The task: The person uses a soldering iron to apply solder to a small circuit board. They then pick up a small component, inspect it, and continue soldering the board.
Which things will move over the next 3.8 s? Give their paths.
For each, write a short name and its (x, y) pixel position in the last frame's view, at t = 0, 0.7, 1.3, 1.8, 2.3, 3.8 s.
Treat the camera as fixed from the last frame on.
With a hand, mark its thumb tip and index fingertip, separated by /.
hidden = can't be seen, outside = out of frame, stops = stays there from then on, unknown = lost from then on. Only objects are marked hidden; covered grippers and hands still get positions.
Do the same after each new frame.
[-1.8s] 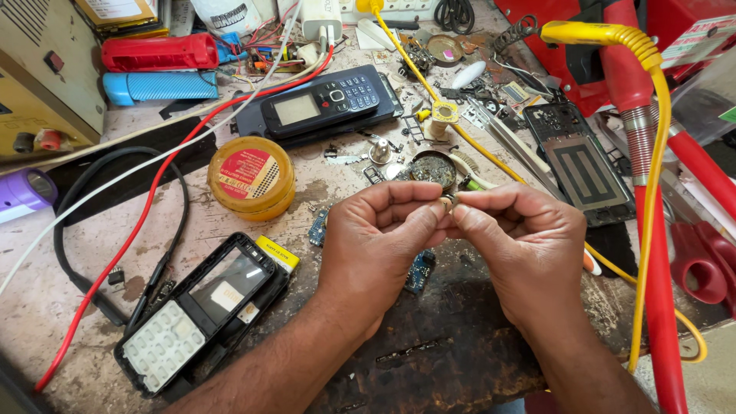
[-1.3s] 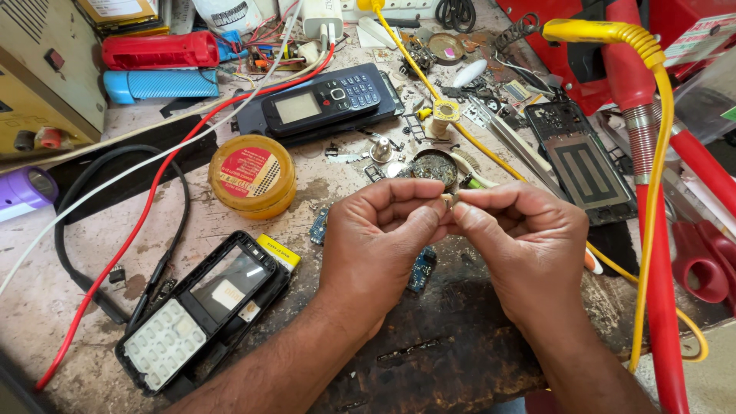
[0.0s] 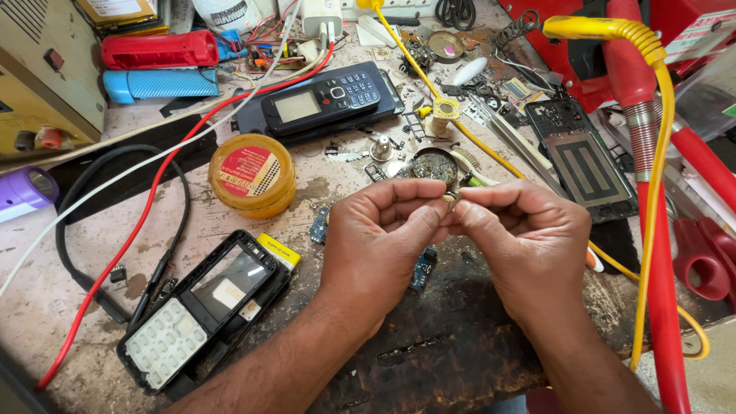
left hand: (438, 205)/(442, 191) (441, 204)/(444, 191) (437, 206)/(442, 192) (439, 204)/(445, 192) (436, 203)/(443, 184) (447, 209)/(453, 200)

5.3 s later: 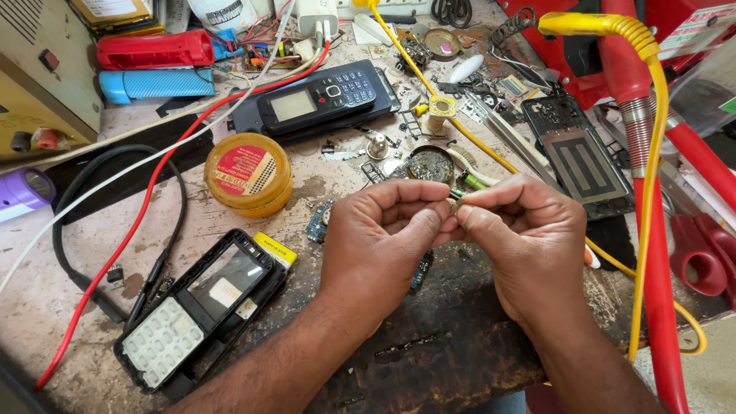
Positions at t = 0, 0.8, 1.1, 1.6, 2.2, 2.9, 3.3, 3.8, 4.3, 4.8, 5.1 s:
thin steel scalpel blade: hidden hidden hidden hidden hidden hidden (474, 196) hidden hidden hidden (459, 221)
left hand: (442, 207)/(449, 197) (440, 205)/(446, 194) (441, 205)/(447, 196) (441, 206)/(448, 196) (441, 205)/(448, 195) (440, 206)/(448, 195) (431, 202)/(440, 183) (427, 191)/(424, 167) (441, 206)/(446, 200) (438, 207)/(443, 214) (439, 205)/(446, 208)
right hand: (466, 211)/(472, 201) (465, 210)/(472, 201) (464, 210)/(469, 200) (466, 210)/(471, 200) (464, 210)/(469, 200) (468, 209)/(472, 200) (474, 207)/(467, 179) (453, 218)/(456, 189) (448, 218)/(455, 197) (453, 219)/(457, 193) (479, 210)/(466, 180)

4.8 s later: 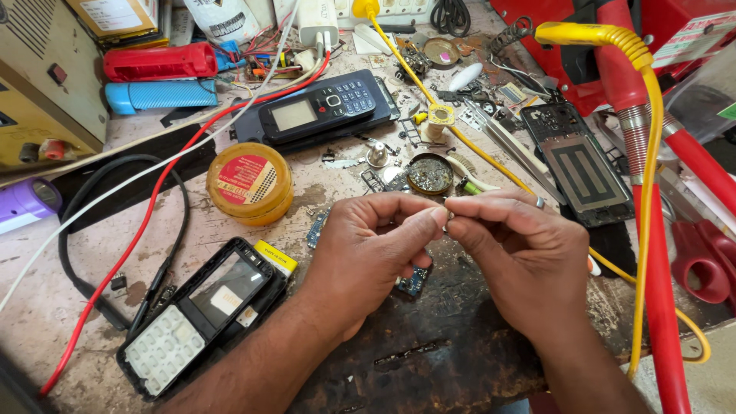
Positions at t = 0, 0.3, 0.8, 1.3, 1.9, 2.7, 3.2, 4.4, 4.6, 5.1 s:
right hand: (453, 227)/(456, 201) (478, 218)/(466, 188) (480, 218)/(463, 206) (483, 220)/(464, 209) (478, 219)/(460, 210) (478, 221)/(463, 208) stops

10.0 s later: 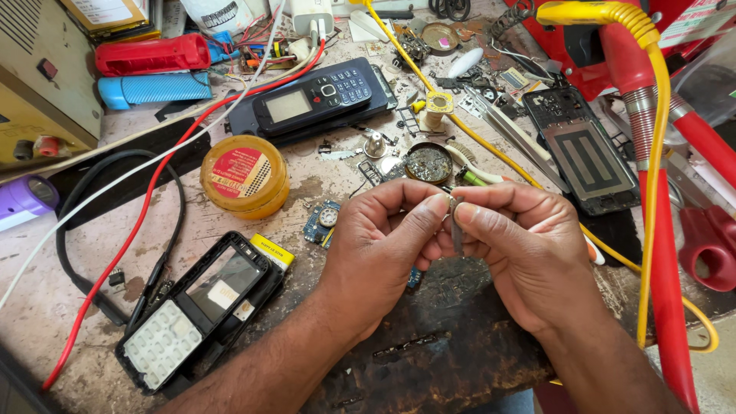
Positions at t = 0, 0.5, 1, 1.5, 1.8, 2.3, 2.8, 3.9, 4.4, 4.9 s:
left hand: (439, 202)/(450, 210) (441, 204)/(450, 211) (439, 201)/(449, 207) (438, 204)/(445, 211) (436, 205)/(441, 214) (437, 206)/(438, 215) (436, 207)/(434, 216) (435, 207)/(433, 218) (433, 207)/(440, 214) (430, 206)/(435, 221)
right hand: (474, 211)/(460, 196) (469, 213)/(460, 195) (470, 213)/(461, 192) (469, 215)/(461, 197) (465, 218)/(460, 197) (465, 218)/(459, 197) (463, 223)/(457, 198) (455, 223)/(452, 201) (464, 212)/(454, 196) (445, 218)/(446, 197)

